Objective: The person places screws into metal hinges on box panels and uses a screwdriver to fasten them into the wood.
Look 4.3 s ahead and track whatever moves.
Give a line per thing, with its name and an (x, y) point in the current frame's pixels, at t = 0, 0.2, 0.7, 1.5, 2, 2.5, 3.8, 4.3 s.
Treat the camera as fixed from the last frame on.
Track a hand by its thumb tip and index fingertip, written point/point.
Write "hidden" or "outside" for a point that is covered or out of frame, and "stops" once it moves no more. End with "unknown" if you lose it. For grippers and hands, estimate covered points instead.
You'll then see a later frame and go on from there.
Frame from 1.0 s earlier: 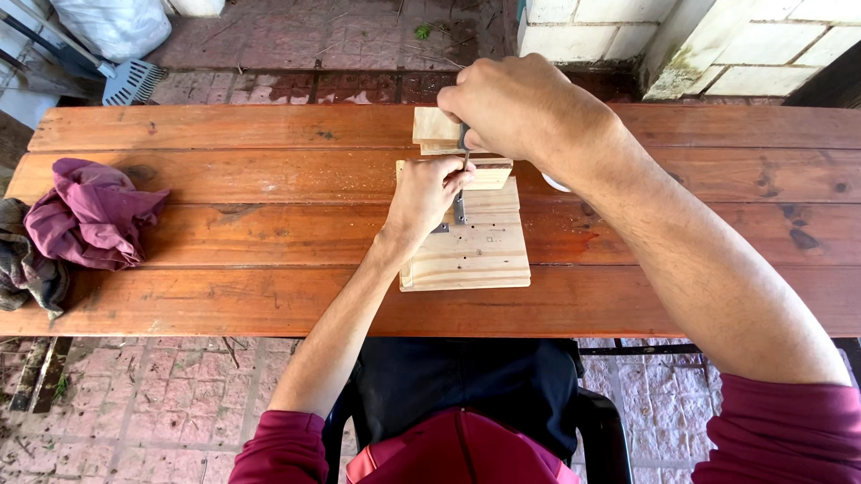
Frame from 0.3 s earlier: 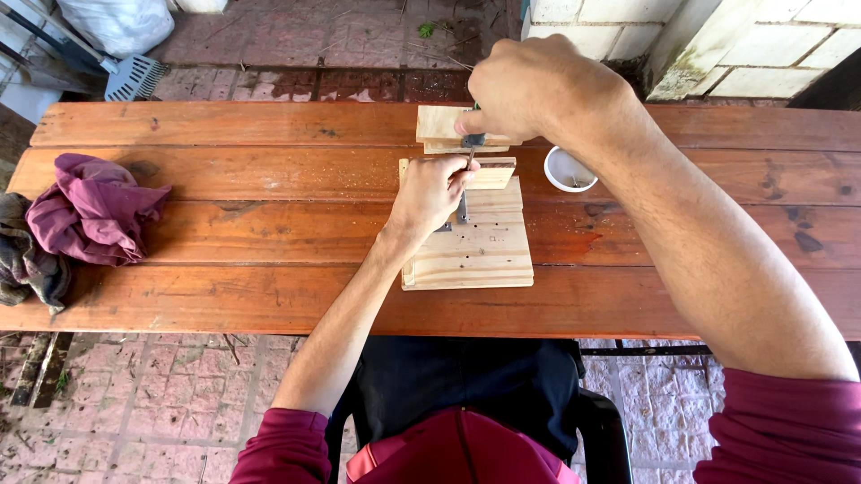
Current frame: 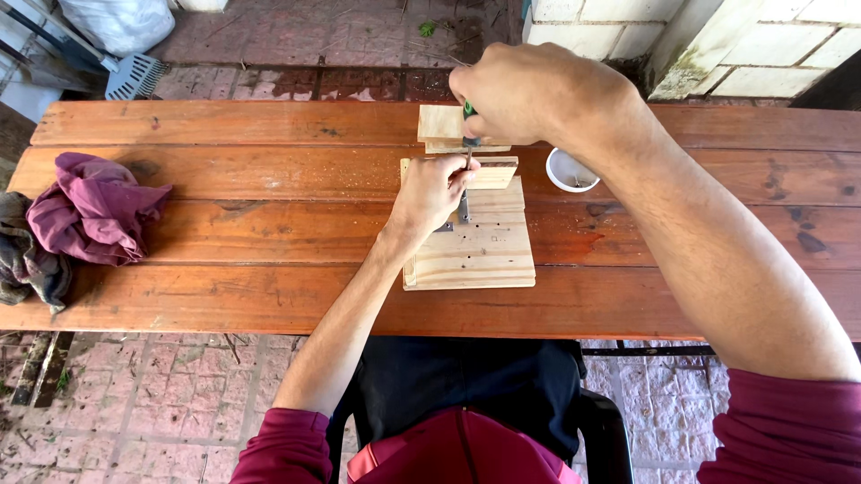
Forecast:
right hand: (475, 123)/(483, 103) (443, 119)/(513, 112) (441, 110)/(509, 93) (471, 123)/(530, 124) (445, 93)/(521, 104) (431, 108)/(520, 117) (484, 124)/(485, 120) (455, 143)/(504, 126)

